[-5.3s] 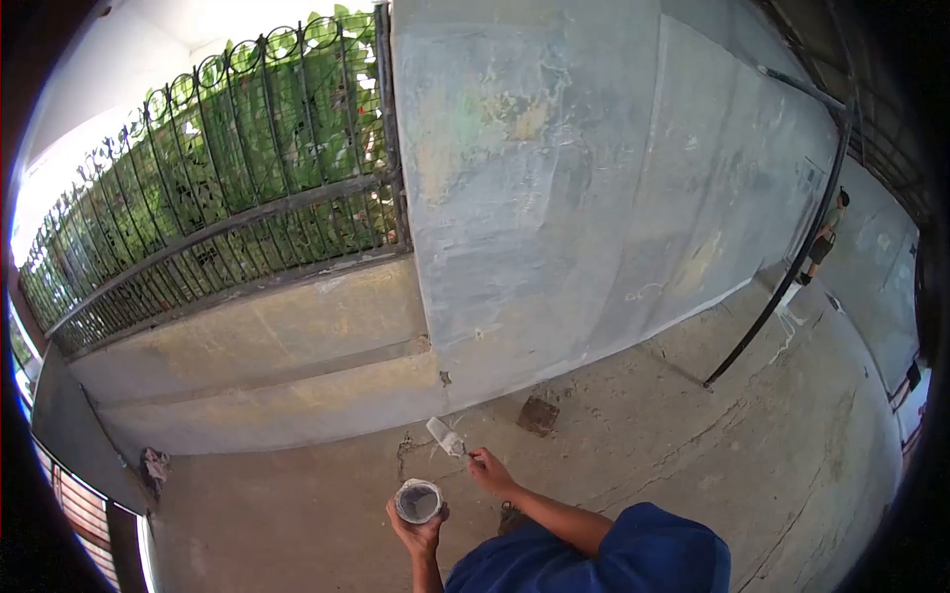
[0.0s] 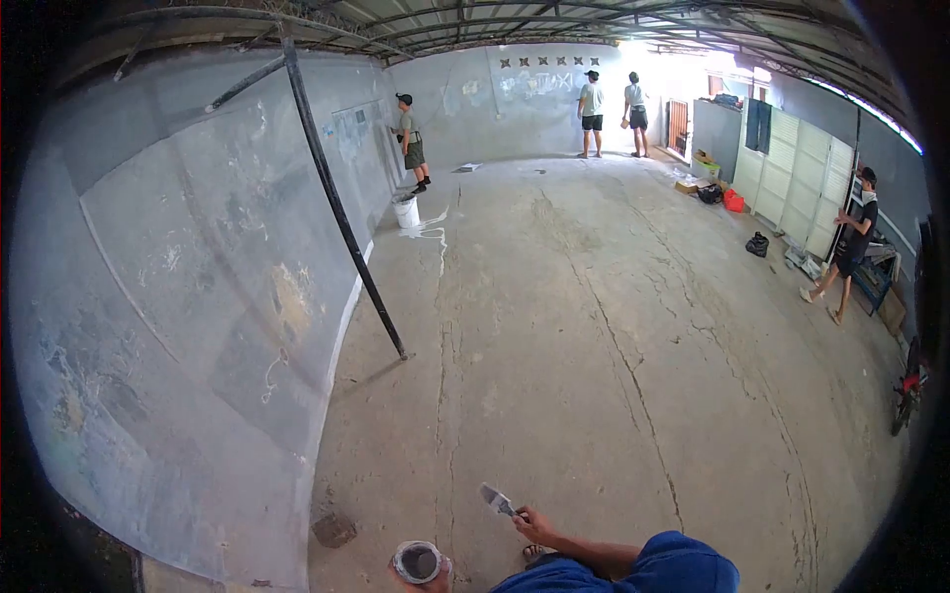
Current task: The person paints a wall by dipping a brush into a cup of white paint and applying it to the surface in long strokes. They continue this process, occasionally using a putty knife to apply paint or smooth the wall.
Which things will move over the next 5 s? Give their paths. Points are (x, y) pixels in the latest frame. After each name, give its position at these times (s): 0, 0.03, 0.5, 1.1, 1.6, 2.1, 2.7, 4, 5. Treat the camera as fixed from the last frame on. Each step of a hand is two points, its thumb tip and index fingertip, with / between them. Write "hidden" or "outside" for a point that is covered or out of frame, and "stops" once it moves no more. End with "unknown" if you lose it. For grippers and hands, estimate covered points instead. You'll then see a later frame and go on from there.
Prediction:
clear plastic cup of paint: hidden hidden (423, 562) (422, 567) (422, 575) (418, 574) (420, 573) (302, 575) (235, 585)
flat paint brush: (502, 506) (501, 505) (501, 507) (503, 509) (506, 509) (509, 508) (508, 506) (344, 511) (218, 582)
right hand: (512, 519)/(516, 517) (512, 518)/(515, 517) (511, 521)/(514, 520) (513, 522)/(515, 520) (514, 522)/(516, 520) (517, 521)/(520, 517) (516, 521)/(518, 517) (374, 520)/(373, 515) (216, 570)/(215, 569)

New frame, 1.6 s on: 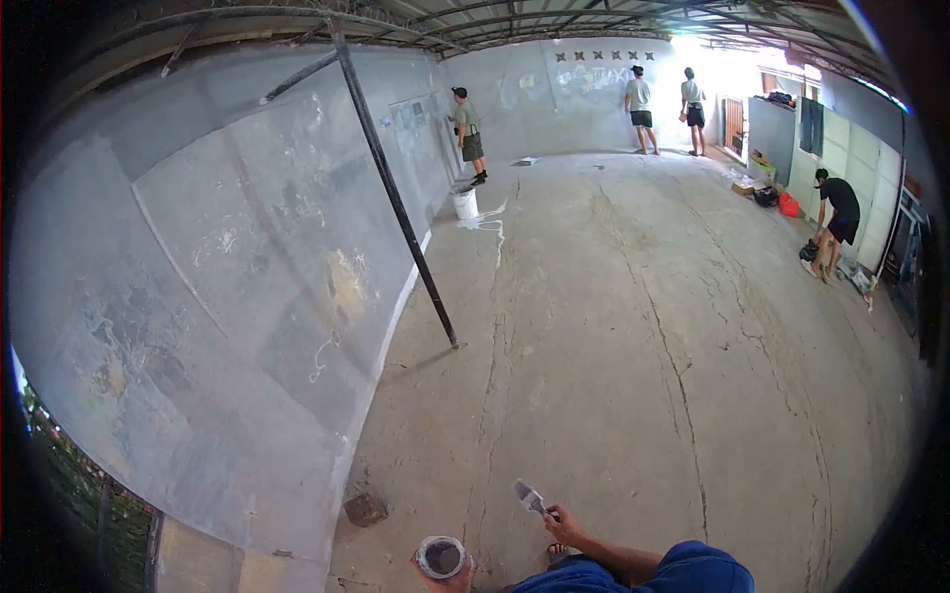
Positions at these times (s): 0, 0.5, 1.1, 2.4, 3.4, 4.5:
clear plastic cup of paint: (441, 557) (437, 556) (439, 555) (323, 546) (254, 550) (235, 496)
flat paint brush: (536, 503) (539, 501) (538, 500) (375, 487) (238, 545) (217, 482)
left hand: (468, 556)/(440, 549) (460, 555)/(427, 546) (466, 556)/(425, 548) (343, 544)/(311, 538) (268, 546)/(239, 540) (247, 493)/(225, 497)
right hand: (542, 517)/(545, 515) (545, 516)/(548, 512) (544, 516)/(547, 512) (403, 498)/(403, 494) (238, 534)/(238, 532) (219, 471)/(222, 470)

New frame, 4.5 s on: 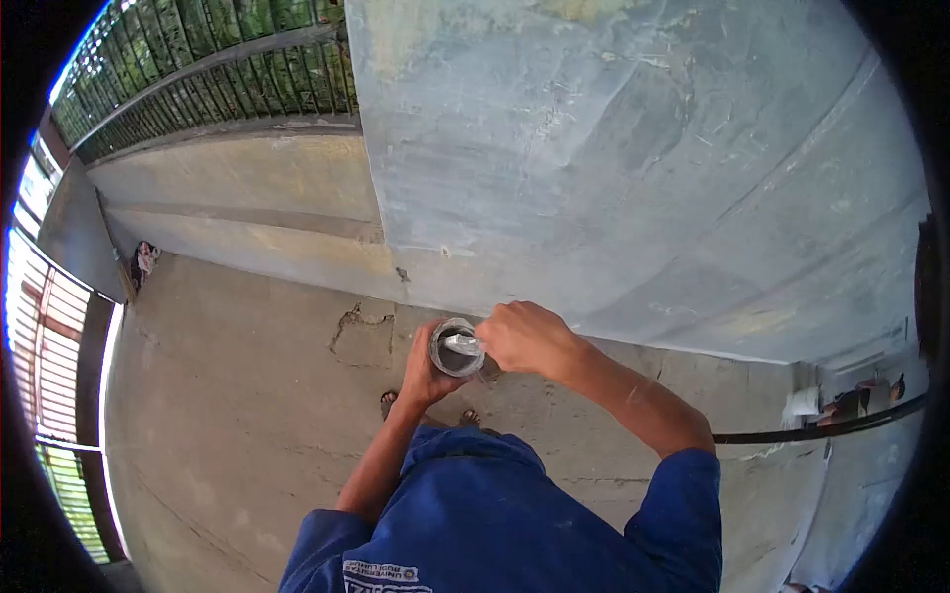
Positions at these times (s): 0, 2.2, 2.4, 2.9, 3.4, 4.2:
clear plastic cup of paint: (456, 348) hidden (444, 330) (446, 349) (445, 348) (437, 335)

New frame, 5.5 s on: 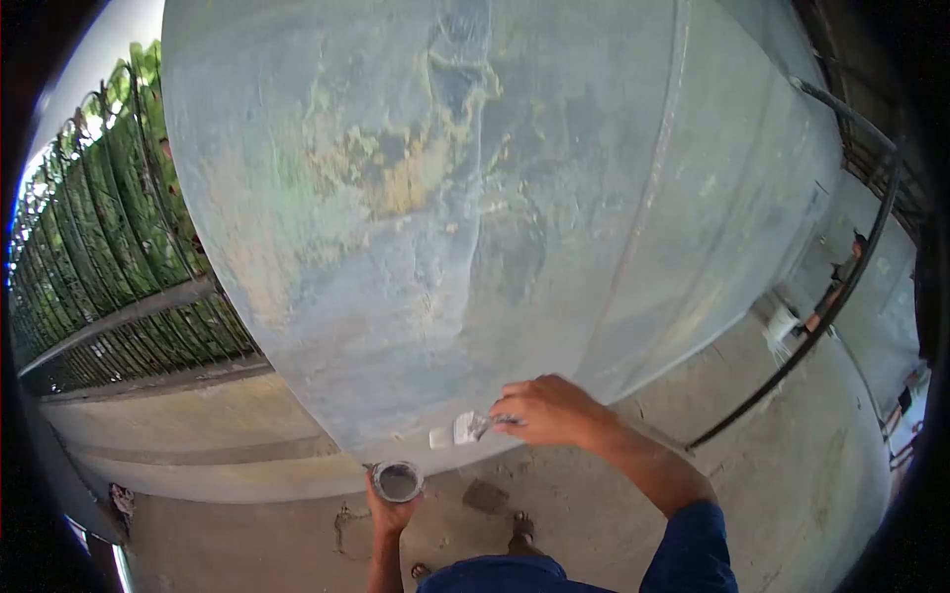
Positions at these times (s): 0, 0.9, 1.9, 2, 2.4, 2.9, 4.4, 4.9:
clear plastic cup of paint: (396, 482) (403, 462) (398, 473) (401, 472) (403, 480) (392, 480) (386, 491) (377, 494)
flat paint brush: (472, 427) (558, 13) (497, 393) (501, 370) (545, 114) (498, 338) (518, 122) (538, 13)
left hand: (422, 490)/(388, 466) (430, 469)/(393, 448) (408, 470)/(387, 459) (409, 471)/(388, 459) (415, 483)/(393, 467) (414, 483)/(383, 465) (405, 496)/(375, 476) (388, 495)/(368, 477)
right hand: (499, 427)/(501, 416) (586, 48)/(591, 34) (509, 402)/(513, 396) (519, 377)/(522, 373) (573, 153)/(579, 148) (519, 353)/(524, 348) (562, 129)/(565, 128) (575, 44)/(586, 48)

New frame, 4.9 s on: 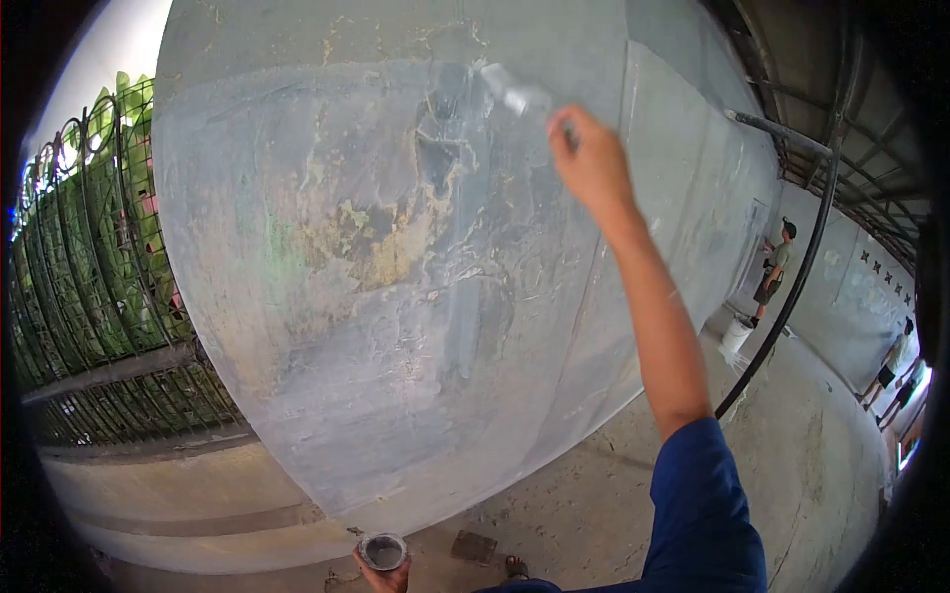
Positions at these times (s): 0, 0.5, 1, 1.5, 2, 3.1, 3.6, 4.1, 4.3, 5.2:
clear plastic cup of paint: (383, 553) (369, 556) (370, 561) (364, 556) (379, 561) (395, 564) (372, 566) (393, 549) (396, 551) (384, 555)
flat paint brush: (522, 99) (504, 284) (540, 90) (530, 302) (566, 96) (564, 112) (504, 393) (541, 224) (500, 357) (495, 414)
left hand: (395, 552)/(370, 538) (386, 557)/(356, 541) (392, 560)/(354, 546) (382, 555)/(350, 542) (400, 561)/(366, 547) (423, 565)/(381, 552) (387, 566)/(361, 551) (417, 555)/(379, 538) (418, 555)/(380, 539) (409, 558)/(368, 542)
right hand: (554, 130)/(561, 131) (542, 277)/(544, 274) (574, 114)/(580, 115) (564, 287)/(565, 283) (596, 129)/(601, 128) (583, 153)/(588, 153) (525, 386)/(530, 383) (564, 265)/(569, 259) (521, 376)/(525, 375) (514, 407)/(518, 404)

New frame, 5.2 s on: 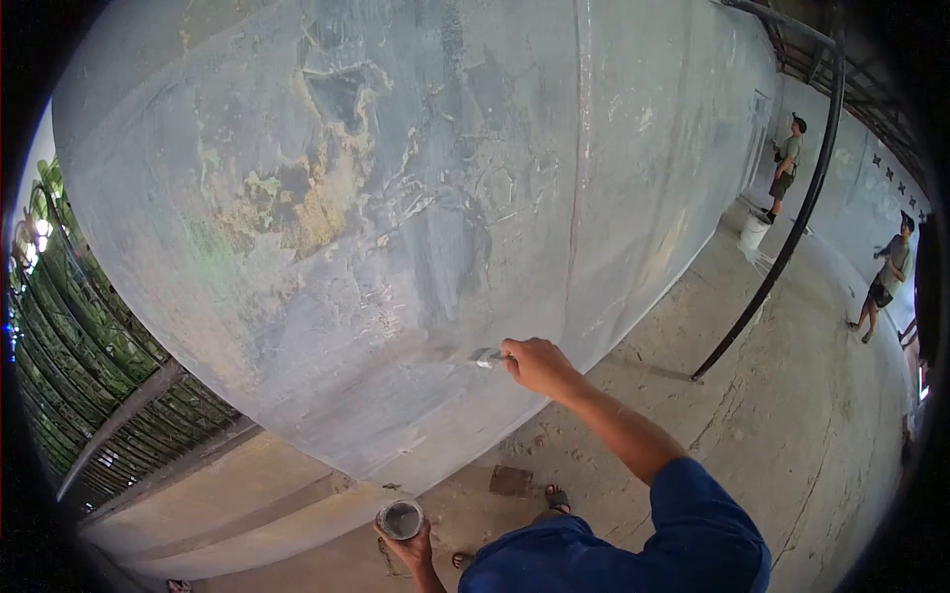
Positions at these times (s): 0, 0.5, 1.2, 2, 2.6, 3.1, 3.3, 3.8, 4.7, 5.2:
clear plastic cup of paint: (401, 520) (395, 518) (400, 513) (391, 525) (395, 529) (395, 531) (397, 529) (411, 522) (424, 497) (429, 499)
flat paint brush: (485, 357) (459, 88) (409, 7) (331, 8) outside (282, 202) (334, 51) (287, 159) (410, 289) (507, 383)
left hand: (426, 520)/(384, 509) (420, 517)/(382, 508) (424, 514)/(385, 503) (418, 525)/(376, 513) (419, 530)/(378, 516) (420, 534)/(378, 519) (422, 533)/(379, 517) (439, 523)/(398, 507) (449, 500)/(409, 486) (452, 499)/(410, 487)
right hand: (506, 347)/(510, 343) (496, 134)/(504, 131) (456, 58)/(466, 58) (388, 46)/(400, 51) (403, 0)/(412, 2) (336, 165)/(352, 161) (383, 54)/(396, 56) (333, 159)/(340, 154) (453, 315)/(449, 298) (524, 387)/(528, 383)

